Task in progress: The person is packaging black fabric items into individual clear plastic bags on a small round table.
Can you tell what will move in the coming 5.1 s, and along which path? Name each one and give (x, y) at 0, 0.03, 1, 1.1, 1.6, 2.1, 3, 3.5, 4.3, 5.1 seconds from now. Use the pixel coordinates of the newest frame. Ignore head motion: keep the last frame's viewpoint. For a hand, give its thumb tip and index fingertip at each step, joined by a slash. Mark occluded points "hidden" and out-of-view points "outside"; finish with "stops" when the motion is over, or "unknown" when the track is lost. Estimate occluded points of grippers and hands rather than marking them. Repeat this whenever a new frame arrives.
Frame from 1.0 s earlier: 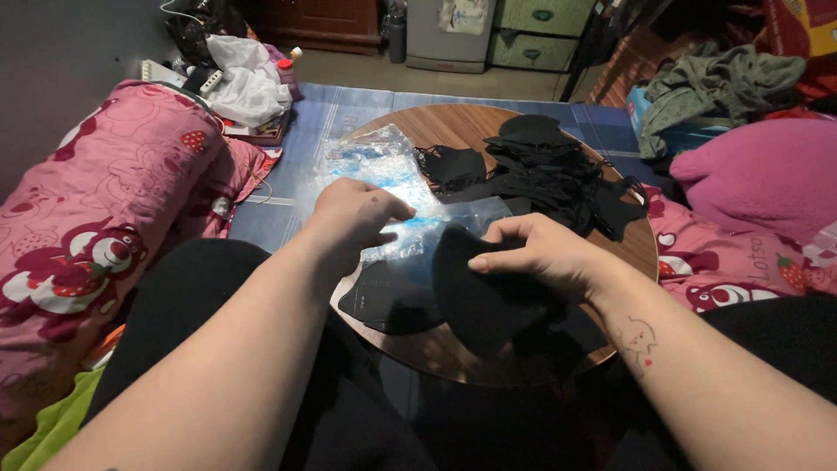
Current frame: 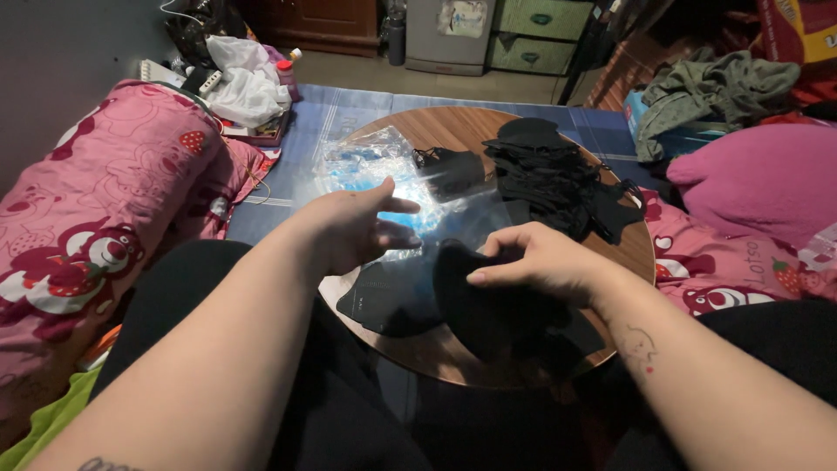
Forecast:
stack of black fabric masks: (494, 304) (494, 304) (472, 281) (470, 284) (475, 287) (460, 268) (487, 258) (481, 259) (468, 219) (488, 255)
clear plastic bag with blue print: (442, 228) (442, 228) (428, 222) (428, 225) (420, 237) (425, 240) (448, 242) (470, 238) (477, 218) (499, 246)
left hand: (389, 180)/(408, 210) (388, 180)/(410, 209) (429, 163)/(428, 206) (432, 171)/(428, 214) (428, 170)/(434, 206) (440, 170)/(444, 209) (457, 188)/(461, 208) (478, 205)/(486, 214) (560, 276)/(566, 262) (472, 206)/(455, 221)
right hand: (473, 287)/(484, 277) (472, 288)/(484, 278) (456, 265)/(467, 247) (455, 269)/(462, 251) (459, 272)/(468, 256) (459, 235)/(462, 241) (482, 207)/(464, 228) (484, 214)/(481, 230) (481, 222)/(480, 220) (483, 232)/(482, 209)

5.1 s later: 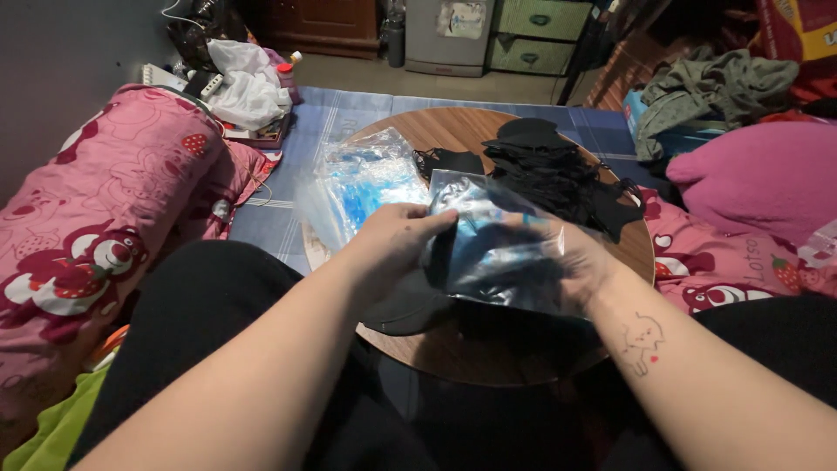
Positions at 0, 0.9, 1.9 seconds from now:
stack of black fabric masks: (487, 255) (464, 221) (486, 206)
clear plastic bag with blue print: (497, 246) (481, 221) (501, 200)
left hand: (471, 207)/(454, 222) (472, 205)/(455, 213) (482, 193)/(476, 199)
right hand: (482, 232)/(480, 210) (570, 188)/(529, 214) (513, 218)/(505, 210)

